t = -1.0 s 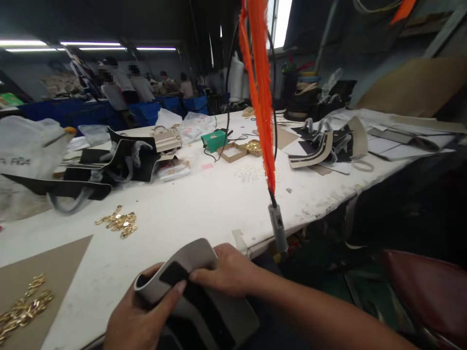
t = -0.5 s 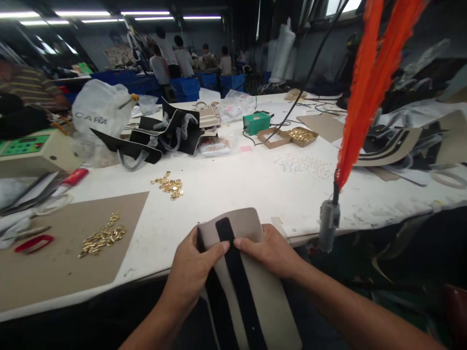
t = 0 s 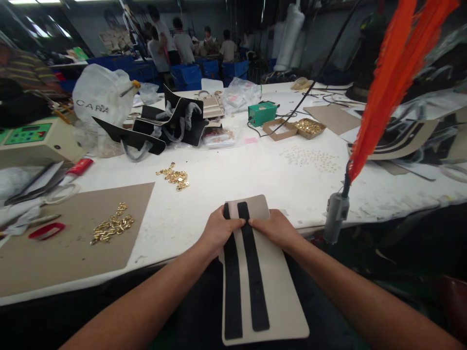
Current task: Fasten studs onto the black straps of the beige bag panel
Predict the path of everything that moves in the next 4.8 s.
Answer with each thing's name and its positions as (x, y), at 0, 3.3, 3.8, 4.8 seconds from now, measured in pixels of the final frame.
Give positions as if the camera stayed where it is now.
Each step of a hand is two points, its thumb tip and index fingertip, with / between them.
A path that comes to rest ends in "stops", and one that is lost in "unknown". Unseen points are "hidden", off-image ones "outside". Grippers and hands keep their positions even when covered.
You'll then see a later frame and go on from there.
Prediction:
beige bag panel with black straps: (257, 272) (254, 239) (254, 239) (256, 254)
right hand: (251, 221)/(250, 222) (306, 163)/(308, 163) (302, 164)/(305, 166) (381, 170)/(377, 173)

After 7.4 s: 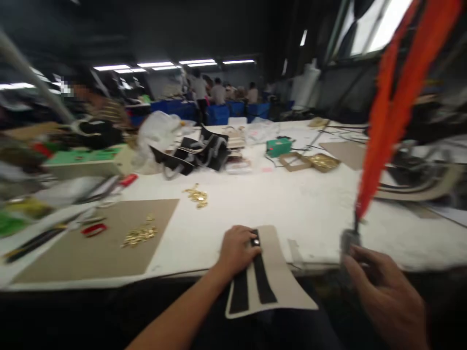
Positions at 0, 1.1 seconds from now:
beige bag panel with black straps: (264, 274) (280, 298)

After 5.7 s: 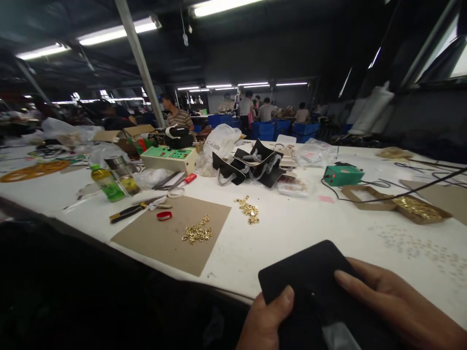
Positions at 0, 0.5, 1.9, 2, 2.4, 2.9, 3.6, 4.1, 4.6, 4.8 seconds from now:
beige bag panel with black straps: (314, 297) (263, 288) (350, 341) outside outside outside outside hidden outside outside
small gold metal clasp: hidden hidden (354, 324) (367, 334) outside outside outside hidden hidden hidden
left hand: (288, 286)/(299, 282) (244, 259)/(246, 258) (333, 324)/(328, 306) (351, 338)/(343, 316) outside outside/(359, 349) unknown
right hand: (331, 272)/(313, 267) (233, 230)/(231, 229) (363, 336)/(359, 337) (380, 348)/outside outside outside outside unknown

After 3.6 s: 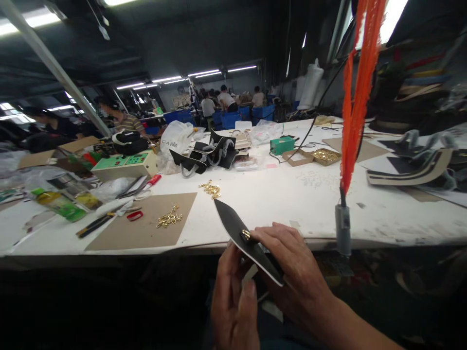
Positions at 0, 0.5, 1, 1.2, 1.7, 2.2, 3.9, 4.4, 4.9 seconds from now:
beige bag panel with black straps: (248, 245) (264, 285) (270, 276) (265, 270) (264, 273) (264, 271) (260, 228) (261, 231) (262, 257)
small gold metal clasp: (247, 235) (268, 276) hidden hidden hidden hidden hidden hidden hidden
left hand: (245, 276)/(234, 242) (258, 277)/(244, 260) (258, 255)/(253, 249) (254, 237)/(251, 227) (252, 232)/(251, 226) (253, 230)/(253, 221) (257, 239)/(258, 232) (262, 246)/(256, 234) (261, 245)/(257, 231)
right hand: (264, 261)/(251, 239) (291, 294)/(272, 272) (267, 251)/(267, 254) (259, 234)/(260, 234) (259, 230)/(261, 233) (258, 229)/(260, 230) unknown

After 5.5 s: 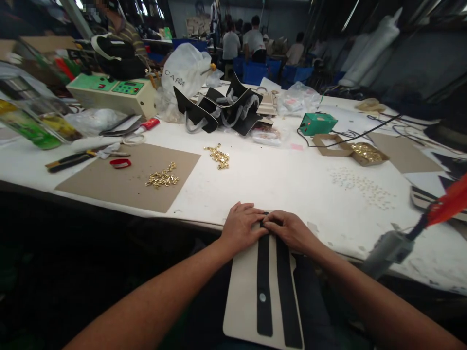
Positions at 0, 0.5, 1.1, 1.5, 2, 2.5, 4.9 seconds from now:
beige bag panel with black straps: (264, 282) (263, 284) (263, 281) (263, 272) (263, 273) (264, 280) (262, 270)
grey electric screwdriver with orange cord: (385, 254) (385, 254) (385, 254) (385, 250) (380, 228) (306, 192) (404, 271)
right hand: (268, 223)/(266, 228) (267, 223)/(266, 226) (269, 222)/(267, 219) (371, 264)/(394, 264) (345, 221)/(352, 228) (274, 194)/(279, 203) (309, 281)/(296, 271)

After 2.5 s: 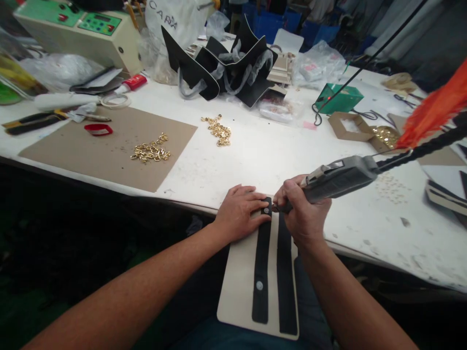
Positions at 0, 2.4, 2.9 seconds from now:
beige bag panel with black straps: (260, 270) (260, 259) (263, 248)
grey electric screwdriver with orange cord: (330, 182) (438, 285) (438, 285)
left hand: (268, 218)/(269, 207) (266, 223)/(264, 205) (271, 242)/(263, 227)
right hand: (286, 181)/(291, 193) (313, 279)/(296, 263) (253, 310)/(237, 280)

